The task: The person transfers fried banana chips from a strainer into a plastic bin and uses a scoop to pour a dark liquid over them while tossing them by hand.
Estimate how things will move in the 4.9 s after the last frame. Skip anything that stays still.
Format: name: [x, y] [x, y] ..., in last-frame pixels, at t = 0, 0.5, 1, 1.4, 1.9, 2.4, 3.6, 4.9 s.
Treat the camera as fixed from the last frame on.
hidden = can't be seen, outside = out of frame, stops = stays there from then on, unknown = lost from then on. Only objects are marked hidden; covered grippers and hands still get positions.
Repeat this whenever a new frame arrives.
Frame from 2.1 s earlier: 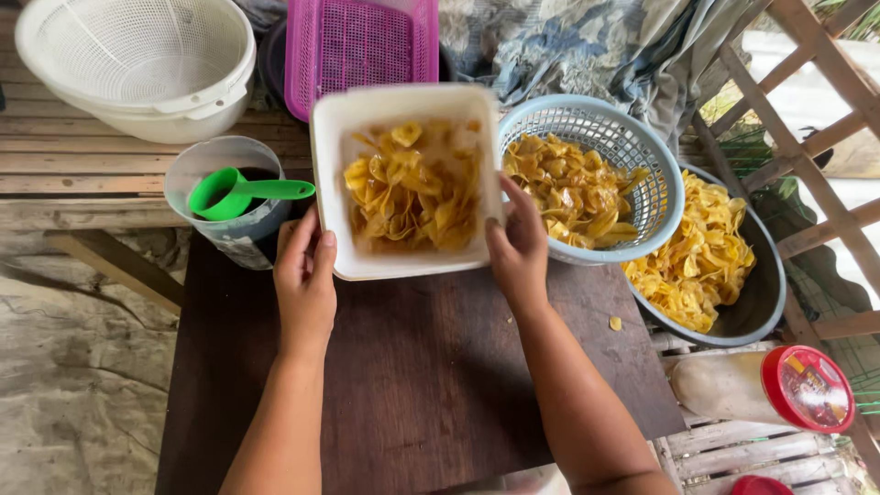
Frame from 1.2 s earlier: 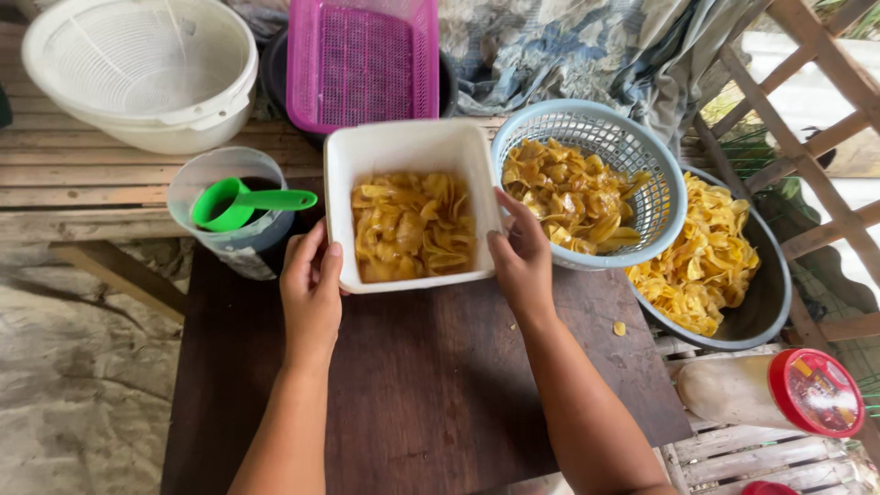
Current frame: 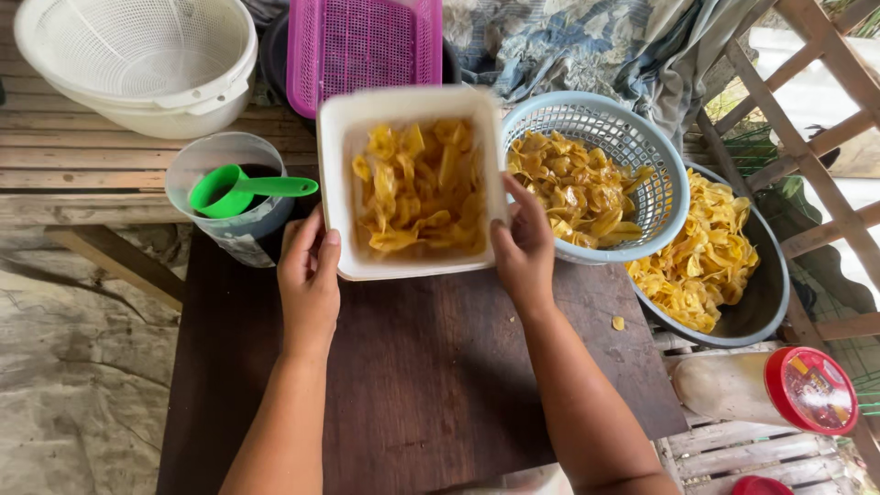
white square plastic bin of banana chips: [411, 183] [414, 180] [416, 178] [409, 205] [405, 192] [410, 183] [414, 199] [419, 201]

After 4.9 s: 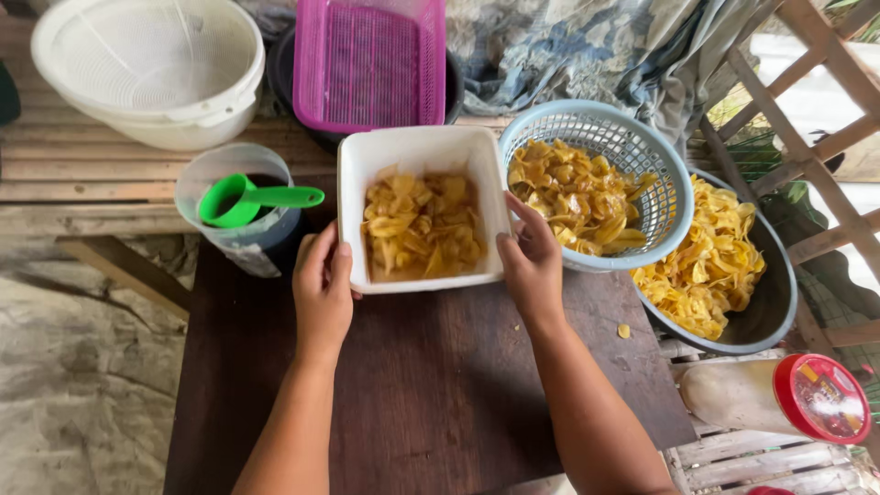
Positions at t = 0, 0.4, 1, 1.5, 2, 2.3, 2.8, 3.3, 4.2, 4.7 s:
white square plastic bin of banana chips: [424, 209] [425, 190] [412, 215] [414, 209] [420, 191] [417, 196] [421, 189] [421, 195] [416, 205] [426, 198]

